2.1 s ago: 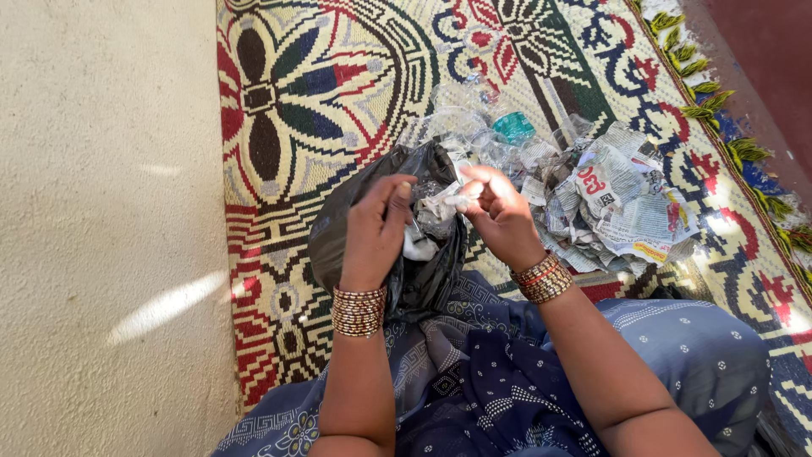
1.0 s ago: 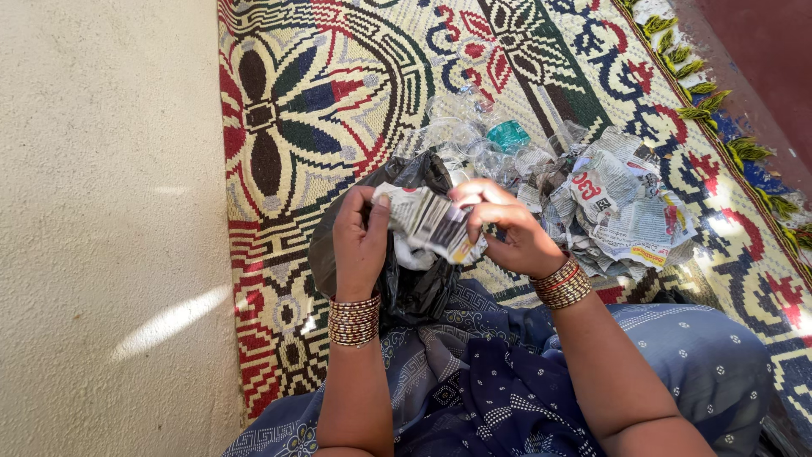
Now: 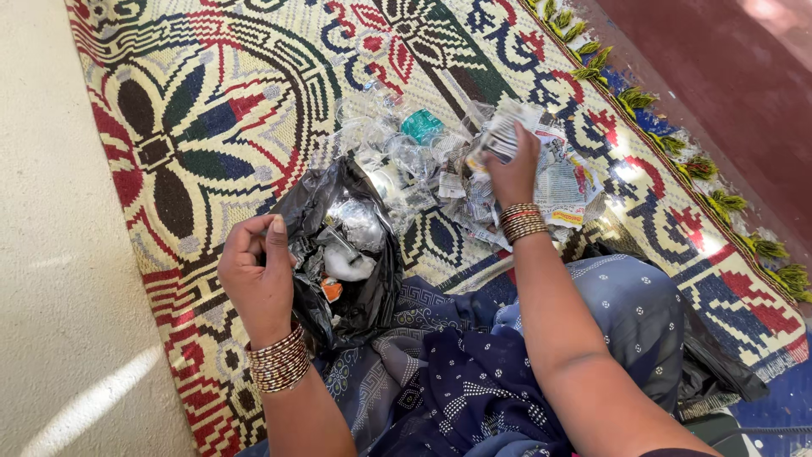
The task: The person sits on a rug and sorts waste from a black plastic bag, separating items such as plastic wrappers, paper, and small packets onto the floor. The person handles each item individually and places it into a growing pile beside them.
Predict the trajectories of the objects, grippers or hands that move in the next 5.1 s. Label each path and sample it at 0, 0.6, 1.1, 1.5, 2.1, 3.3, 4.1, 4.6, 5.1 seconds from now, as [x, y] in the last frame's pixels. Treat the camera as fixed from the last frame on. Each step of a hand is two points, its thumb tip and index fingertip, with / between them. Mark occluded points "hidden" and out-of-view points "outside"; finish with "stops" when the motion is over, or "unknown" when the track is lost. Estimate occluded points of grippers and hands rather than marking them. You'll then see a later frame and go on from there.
black plastic bag: [336, 254] [314, 259] [313, 262] [317, 265] [316, 273] [327, 277] [296, 252] [284, 265] [293, 270]
newspaper scrap with dark picture: [504, 137] [498, 156] [505, 167] stops
white tissue: [346, 263] [346, 263] [334, 262] [337, 266] [350, 219] [332, 236] [437, 126] [448, 124] [448, 124]
crumpled clear plastic wrapper: [359, 223] [359, 223] [359, 223] [359, 223] [359, 223] [359, 223] [359, 223] [340, 217] [350, 219]
left hand: [278, 219]/[279, 223] [232, 235]/[243, 238] [241, 241]/[256, 245] [244, 236]/[260, 240] [334, 236]/[318, 246] [247, 229]/[247, 253] [232, 236]/[246, 253] [263, 266]/[254, 265] [272, 264]/[263, 263]
right hand: [487, 158]/[514, 126] [495, 155]/[493, 144] [352, 300]/[335, 282] [360, 270]/[353, 264] [368, 232]/[363, 209] [396, 213]/[389, 202] [446, 149]/[447, 130] [358, 252]/[341, 234] [385, 230]/[376, 213]

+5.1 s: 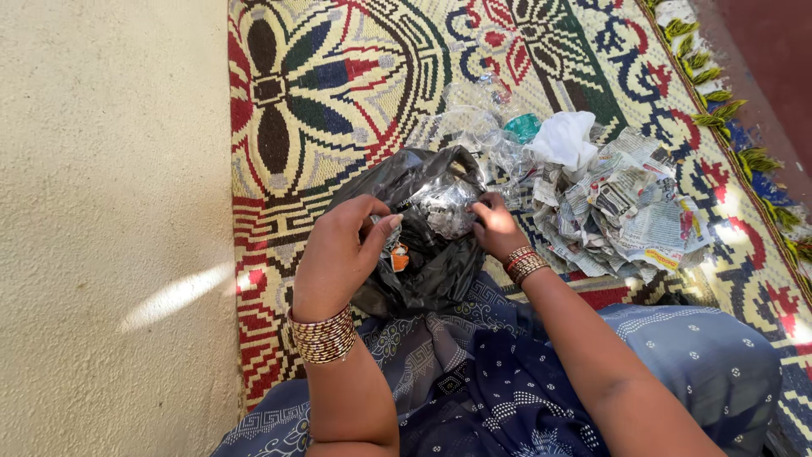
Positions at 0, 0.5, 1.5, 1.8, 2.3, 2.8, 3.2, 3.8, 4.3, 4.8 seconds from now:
black plastic bag: [412, 231] [415, 229] [408, 230] [399, 227] [385, 231] [396, 252] [398, 254] [397, 234] [392, 226] [399, 248]
crumpled clear plastic wrapper: [447, 203] [502, 162] [503, 165] [493, 170] stops
left hand: [397, 219]/[384, 216] [344, 177]/[337, 188] [329, 178]/[324, 197] [294, 184]/[298, 197] [328, 217]/[305, 193] [307, 243]/[302, 238] [278, 243]/[291, 241] [278, 234]/[268, 237] [281, 216]/[300, 214] [227, 238]/[242, 232]
right hand: [472, 224]/[469, 206] [520, 177]/[518, 167] [506, 207]/[506, 189] [483, 200]/[484, 189] [440, 234]/[432, 204] [464, 195]/[454, 188] [503, 189]/[484, 185] [500, 188]/[498, 176] [473, 178]/[464, 183] [532, 188]/[521, 186]

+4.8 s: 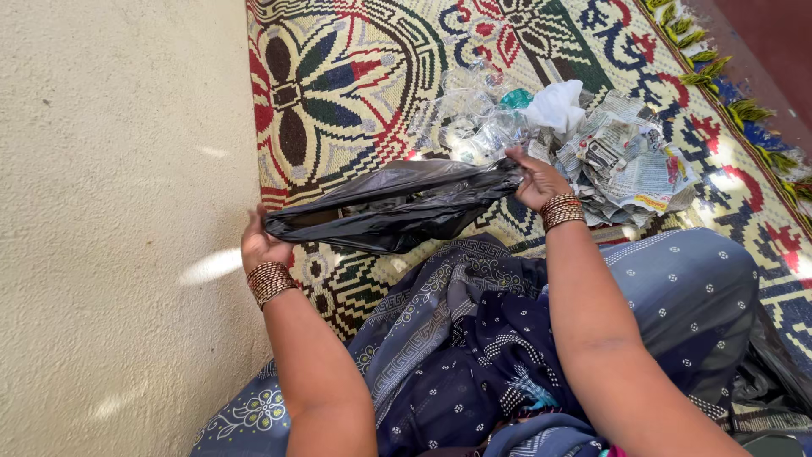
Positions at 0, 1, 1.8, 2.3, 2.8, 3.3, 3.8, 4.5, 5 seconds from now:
black plastic bag: [396, 206] [378, 211] [374, 221] [371, 223] [384, 239] [387, 240] [377, 246] [389, 247] [390, 245]
small clear plastic piece: hidden hidden hidden hidden hidden hidden [427, 205] [393, 203] [381, 207]
left hand: [250, 212]/[262, 207] [244, 208]/[264, 198] [245, 228]/[253, 218] [304, 209]/[294, 219] [306, 199]/[301, 197] [314, 209]/[330, 202] [311, 188]/[311, 185] [382, 179]/[382, 187] [368, 176]/[373, 197]
right hand: [506, 137]/[498, 138] [461, 156]/[456, 169] [477, 159]/[468, 151] [401, 220]/[404, 202] [391, 318]/[382, 313] [403, 255]/[390, 246] [421, 196]/[423, 187] [401, 203]/[404, 204] [386, 215]/[395, 218]

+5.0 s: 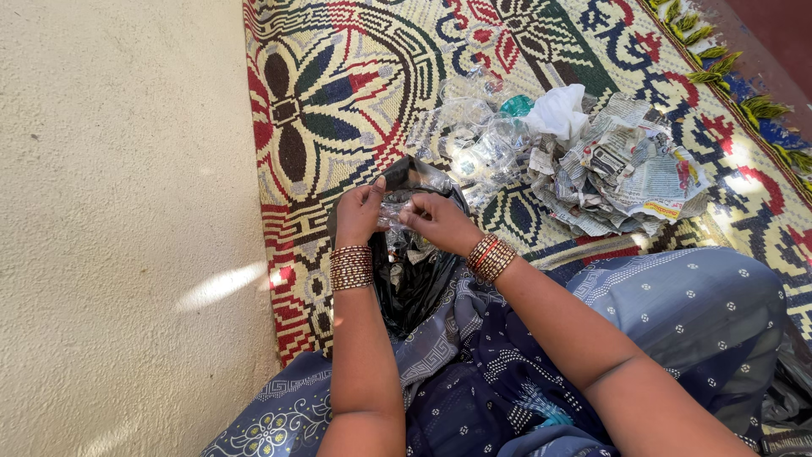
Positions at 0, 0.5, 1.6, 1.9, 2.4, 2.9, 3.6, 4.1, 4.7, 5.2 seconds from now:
black plastic bag: [406, 248] [413, 249] [412, 245] [410, 240] [406, 233] [404, 240] [409, 235] [403, 229] [403, 226] [412, 228]
small clear plastic piece: [396, 209] [390, 211] [423, 180] [465, 140] [467, 139] [467, 139] hidden hidden hidden hidden
clear plastic scrap: hidden hidden hidden [394, 210] [394, 210] [397, 218] [465, 150] stops
clear plastic packaging with yellow label: hidden hidden hidden hidden hidden hidden hidden [424, 207] [439, 174] [409, 154]
left hand: [382, 179]/[387, 200] [371, 175]/[379, 190] [370, 186]/[374, 198] [342, 176]/[344, 193] [354, 173]/[350, 182] [345, 175]/[343, 189] [345, 170]/[348, 197] [335, 162]/[332, 186] [341, 166]/[336, 186] [386, 165]/[352, 159]
right hand: [401, 218]/[410, 221] [395, 228]/[404, 225] [441, 192]/[446, 193] [469, 155]/[466, 143] [447, 168]/[441, 159] [411, 232]/[406, 220] [468, 148]/[477, 134] [437, 213]/[436, 183] [444, 195]/[464, 156] [420, 189]/[439, 142]

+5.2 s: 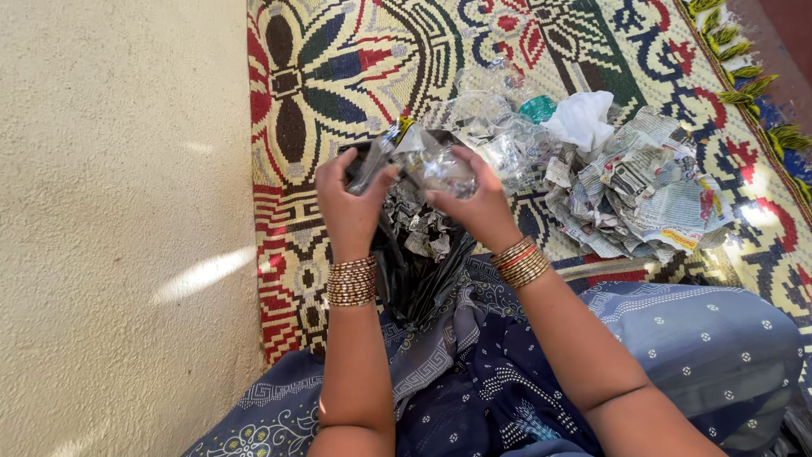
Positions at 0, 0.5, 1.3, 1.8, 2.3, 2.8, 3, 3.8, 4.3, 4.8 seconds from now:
black plastic bag: [416, 239] [388, 253] [399, 239] [404, 237] [404, 239] [409, 240] [408, 246] [411, 235] stops
clear plastic packaging with yellow label: [419, 155] [394, 214] [561, 80] [521, 84] [507, 87] stops
small orange and white packet: [358, 229] [358, 229] [358, 229] [358, 229] [358, 229] [387, 222] [401, 219] [454, 207] [455, 183] [459, 174]
left hand: [394, 169]/[356, 156] [305, 184]/[309, 205] [335, 182]/[334, 178] [341, 179]/[338, 173] [350, 187]/[350, 187] [362, 204]/[357, 212] [362, 204]/[356, 206] [452, 199]/[442, 196] [446, 182]/[444, 190] [452, 191]/[448, 198]
right hand: [429, 200]/[454, 148] [455, 237]/[422, 198] [547, 87]/[585, 77] [507, 73]/[539, 46] [503, 107]/[504, 91] [378, 259]/[369, 237] [401, 247]/[393, 228] [462, 200]/[460, 185] [453, 207]/[460, 183] [457, 200]/[454, 191]

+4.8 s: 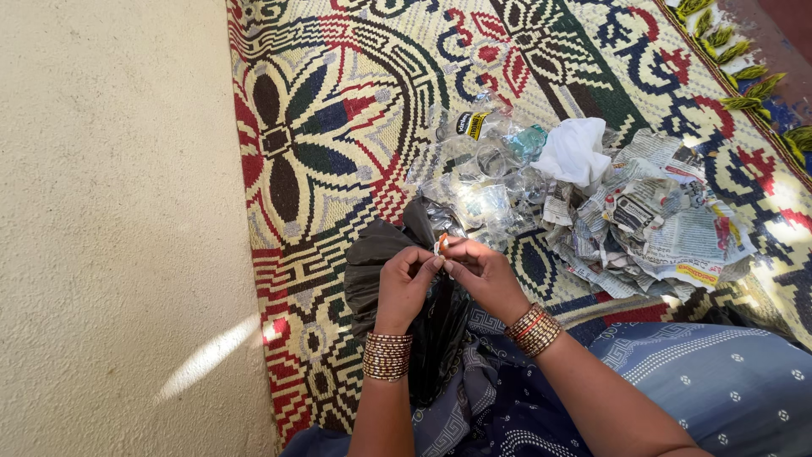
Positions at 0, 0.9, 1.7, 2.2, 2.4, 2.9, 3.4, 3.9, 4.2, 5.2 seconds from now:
black plastic bag: [412, 292] [412, 292] [412, 292] [404, 298] [406, 296] [401, 296] stops
small orange and white packet: [441, 248] [443, 255] [480, 244] [511, 272] [524, 284] stops
small crumpled paper scrap: hidden hidden hidden hidden hidden [406, 283] [434, 263] [427, 255] [434, 255] [442, 265]
left hand: [440, 258]/[437, 264] [434, 266]/[423, 272] [445, 266]/[432, 269] [342, 264]/[348, 254] [365, 273]/[370, 263] [357, 265]/[366, 257] [427, 279]/[424, 270] [427, 261]/[414, 247] [436, 267]/[423, 253] [426, 268]/[426, 263]
right hand: [447, 266]/[443, 256] [459, 252]/[463, 247] [489, 235]/[484, 232] [473, 250]/[466, 235] [409, 315]/[396, 304] [419, 287]/[410, 281] [446, 263]/[442, 234] [449, 258]/[440, 250] [447, 254]/[443, 255] [459, 254]/[437, 245]

